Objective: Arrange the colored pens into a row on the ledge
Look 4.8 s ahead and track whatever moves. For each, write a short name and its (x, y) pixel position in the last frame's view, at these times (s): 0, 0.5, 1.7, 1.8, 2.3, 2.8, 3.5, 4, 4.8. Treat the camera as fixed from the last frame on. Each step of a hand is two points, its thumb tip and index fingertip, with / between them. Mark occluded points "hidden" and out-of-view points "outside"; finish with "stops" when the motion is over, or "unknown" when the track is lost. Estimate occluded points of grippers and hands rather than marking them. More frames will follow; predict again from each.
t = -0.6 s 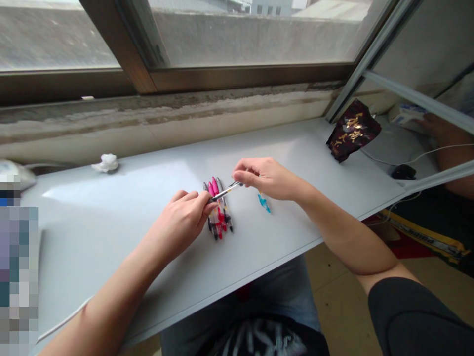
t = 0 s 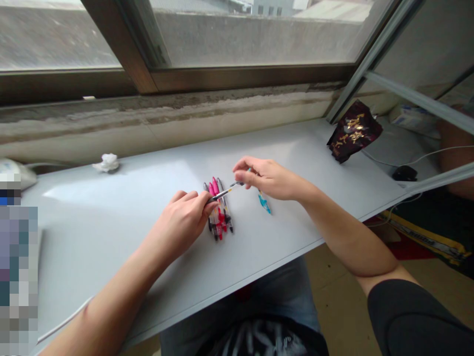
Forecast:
black and clear pen: (224, 193) (223, 194) (224, 191) (225, 190) (223, 188) (225, 193) (227, 194) (223, 185) (245, 187)
left hand: (216, 203)/(209, 211) (216, 202)/(211, 208) (216, 202)/(216, 205) (217, 202)/(218, 202) (215, 201)/(215, 202) (217, 203)/(215, 205) (219, 204)/(216, 209) (214, 201)/(213, 210) (222, 203)/(226, 202)
right hand: (234, 184)/(236, 179) (232, 181)/(241, 185) (230, 179)/(244, 186) (230, 177)/(248, 189) (232, 185)/(243, 187) (234, 189)/(244, 190) (232, 191)/(244, 196) (225, 179)/(232, 176) (240, 148)/(254, 148)

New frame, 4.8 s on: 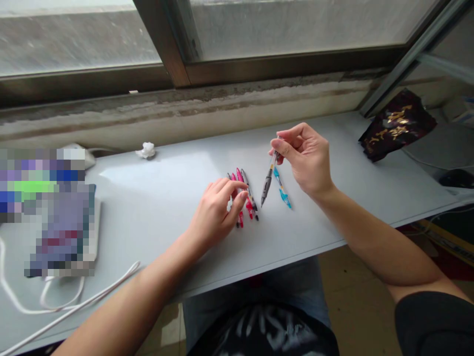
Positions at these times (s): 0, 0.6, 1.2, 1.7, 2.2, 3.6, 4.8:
black and clear pen: (270, 178) (278, 181) (279, 183) (287, 180) (286, 180) hidden (269, 181)
gray-grip clear pen: (250, 196) (250, 196) (256, 192) (257, 194) (252, 192) (254, 178) (242, 160)
pink pen: (245, 195) (245, 195) (246, 190) (244, 180) (241, 180) (243, 179) (230, 195)
pink pen: (238, 200) (238, 200) (238, 193) (236, 181) (236, 179) (236, 179) (220, 203)
left hand: (245, 192)/(248, 192) (259, 209)/(262, 195) (254, 209)/(255, 198) (261, 223)/(255, 203) (260, 217)/(251, 201) (237, 202)/(245, 194) (226, 176)/(222, 180)
right hand: (269, 139)/(280, 139) (263, 147)/(267, 148) (258, 152)/(264, 153) (267, 142)/(271, 145) (266, 146)/(267, 146) (242, 221)/(245, 229) (258, 220)/(259, 225)

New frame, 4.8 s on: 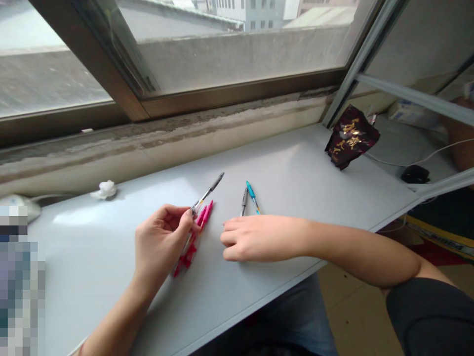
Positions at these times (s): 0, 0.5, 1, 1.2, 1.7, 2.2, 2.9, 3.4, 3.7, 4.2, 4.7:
black and clear pen: (244, 208) (245, 226) stops
gray-grip clear pen: (202, 198) (223, 209) (223, 214) (212, 207) (207, 202) (206, 200) (208, 200) (205, 207) (203, 208) (207, 212) (231, 220)
left hand: (195, 211)/(193, 215) (211, 223)/(213, 217) (209, 225)/(215, 231) (202, 220)/(206, 221) (196, 215)/(201, 212) (197, 215)/(201, 211) (197, 215)/(201, 215) (199, 216)/(202, 214) (199, 217)/(202, 214) (201, 221)/(205, 217) (234, 259)/(240, 257)
right hand: (236, 254)/(238, 259) (215, 189)/(244, 202) (219, 225)/(243, 210) (222, 197)/(236, 201) (230, 204)/(229, 188) (233, 180)/(235, 171) (234, 174)/(235, 169) (225, 191)/(232, 184) (225, 187)/(242, 195) (225, 194)/(253, 207) (220, 197)/(242, 202)

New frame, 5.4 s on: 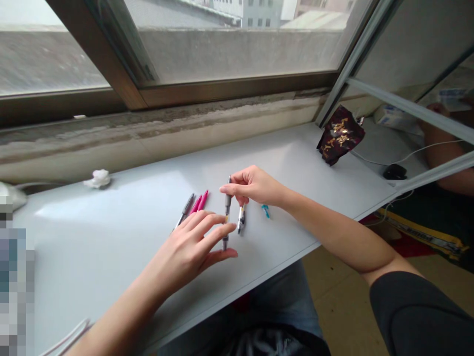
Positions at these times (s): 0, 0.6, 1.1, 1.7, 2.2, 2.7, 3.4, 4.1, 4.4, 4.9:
turquoise pen: (265, 208) (265, 208) (265, 208) (265, 208) (265, 208) (265, 208) (265, 208) (259, 212) (248, 211) (242, 205)
gray-grip clear pen: (227, 216) (228, 216) (228, 213) (226, 210) (228, 211) (226, 205) (225, 209) (226, 210) (235, 208) (233, 209)
left hand: (234, 250)/(233, 228) (233, 249)/(233, 229) (234, 249)/(237, 230) (230, 246)/(235, 232) (234, 245)/(236, 237) (234, 241)/(236, 233) (235, 244)/(234, 234) (236, 240)/(235, 232) (237, 236)/(242, 231) (224, 229)/(224, 221)
right hand: (214, 193)/(238, 198) (215, 193)/(238, 198) (216, 189)/(238, 198) (215, 190)/(236, 199) (216, 192)/(235, 197) (217, 186)/(235, 194) (223, 180)/(236, 193) (252, 207)/(253, 203) (232, 198)/(244, 197) (225, 203)/(223, 193)

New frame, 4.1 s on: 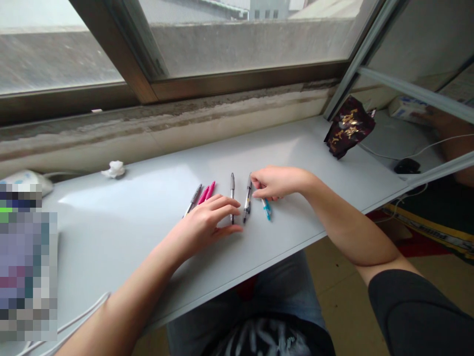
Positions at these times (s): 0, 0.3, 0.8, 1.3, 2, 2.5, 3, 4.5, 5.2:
turquoise pen: (264, 202) (254, 201) (248, 195) (241, 173) (249, 165) stops
gray-grip clear pen: (233, 199) (241, 198) (240, 198) (244, 192) (249, 198) stops
pink pen: (210, 191) (210, 191) (210, 191) (210, 204) (232, 193) (226, 196) (215, 192) (218, 183) (216, 187)
pink pen: (204, 195) (204, 195) (204, 195) (200, 210) (200, 199) stops
gray-grip clear pen: (193, 201) (193, 201) (193, 201) (198, 189) (196, 196) stops
left hand: (242, 227)/(241, 219) (243, 224)/(248, 219) (231, 217)/(231, 209) (213, 203)/(203, 208) (227, 206)/(226, 201) (221, 202)/(218, 216) (211, 198)/(208, 208) (213, 196)/(215, 198) (214, 197)/(215, 200)
right hand: (258, 197)/(259, 194) (239, 188)/(250, 188) (232, 193)/(230, 183) (238, 196)/(234, 178) (218, 180)/(246, 193) (225, 192)/(253, 193) (231, 176)/(244, 188) (237, 156)/(243, 149) (231, 178)/(239, 175)

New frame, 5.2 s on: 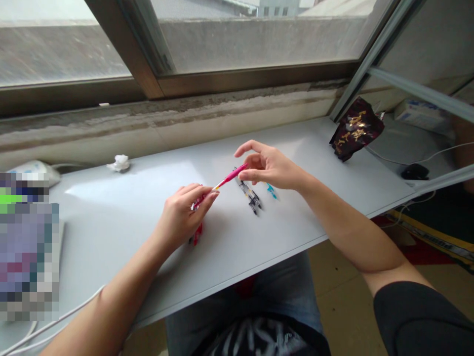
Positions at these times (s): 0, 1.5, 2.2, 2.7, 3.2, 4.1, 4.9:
pink pen: (218, 186) (236, 202) (235, 200) (234, 200) (234, 198) (260, 175) (267, 204)
pink pen: (198, 229) (198, 229) (198, 229) (198, 229) (198, 229) hidden (201, 214)
left hand: (216, 196)/(217, 198) (238, 230)/(239, 223) (238, 229)/(236, 224) (239, 231)/(235, 225) (239, 228)/(235, 224) (228, 211)/(223, 198) (207, 200)/(199, 208)
right hand: (233, 177)/(241, 175) (226, 172)/(243, 182) (226, 176)/(245, 182) (228, 176)/(240, 185) (226, 175)/(238, 185) (249, 152)/(260, 161) (232, 195)/(233, 193)

